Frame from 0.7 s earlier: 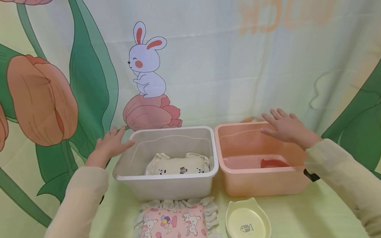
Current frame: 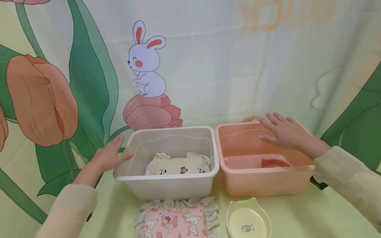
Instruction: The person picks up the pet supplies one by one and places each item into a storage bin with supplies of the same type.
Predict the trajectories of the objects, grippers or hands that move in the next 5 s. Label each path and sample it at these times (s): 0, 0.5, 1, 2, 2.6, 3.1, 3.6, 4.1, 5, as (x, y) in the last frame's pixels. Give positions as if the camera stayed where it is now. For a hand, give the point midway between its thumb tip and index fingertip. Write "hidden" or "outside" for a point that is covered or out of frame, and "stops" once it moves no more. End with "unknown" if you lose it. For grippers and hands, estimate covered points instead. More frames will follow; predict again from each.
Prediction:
right hand: (247, 128) (248, 134) (245, 140) (239, 154) (235, 166) (234, 175) (236, 180) (239, 184) (245, 195)

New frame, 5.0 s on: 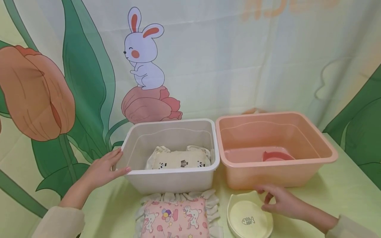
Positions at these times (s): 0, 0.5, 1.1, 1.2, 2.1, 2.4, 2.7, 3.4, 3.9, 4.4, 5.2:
right hand: (246, 189) (247, 191) (247, 191) (248, 191) (248, 196) (248, 200) (249, 202) (249, 203) (252, 202) (255, 200) (256, 196)

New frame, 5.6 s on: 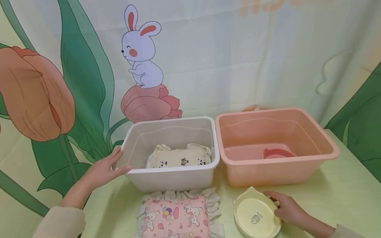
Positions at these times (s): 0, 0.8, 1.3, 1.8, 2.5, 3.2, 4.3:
pale yellow cat-ear pet bowl: (257, 214) (257, 214) (257, 212) (257, 210) (256, 208) (255, 206) (255, 196)
right hand: (257, 193) (255, 192) (254, 189) (253, 186) (251, 182) (249, 178) (250, 167)

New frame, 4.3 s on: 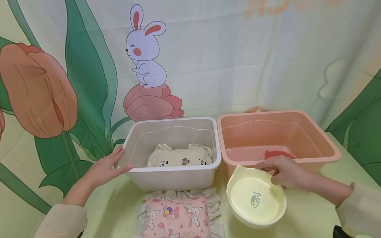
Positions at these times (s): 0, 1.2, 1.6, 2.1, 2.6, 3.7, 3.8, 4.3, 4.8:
pale yellow cat-ear pet bowl: (257, 196) (260, 173) (260, 162) (261, 154) (261, 148) (256, 136) (255, 135) (253, 135) (252, 134)
right hand: (251, 168) (255, 148) (256, 140) (255, 132) (255, 129) (251, 120) (250, 120) (248, 120) (246, 119)

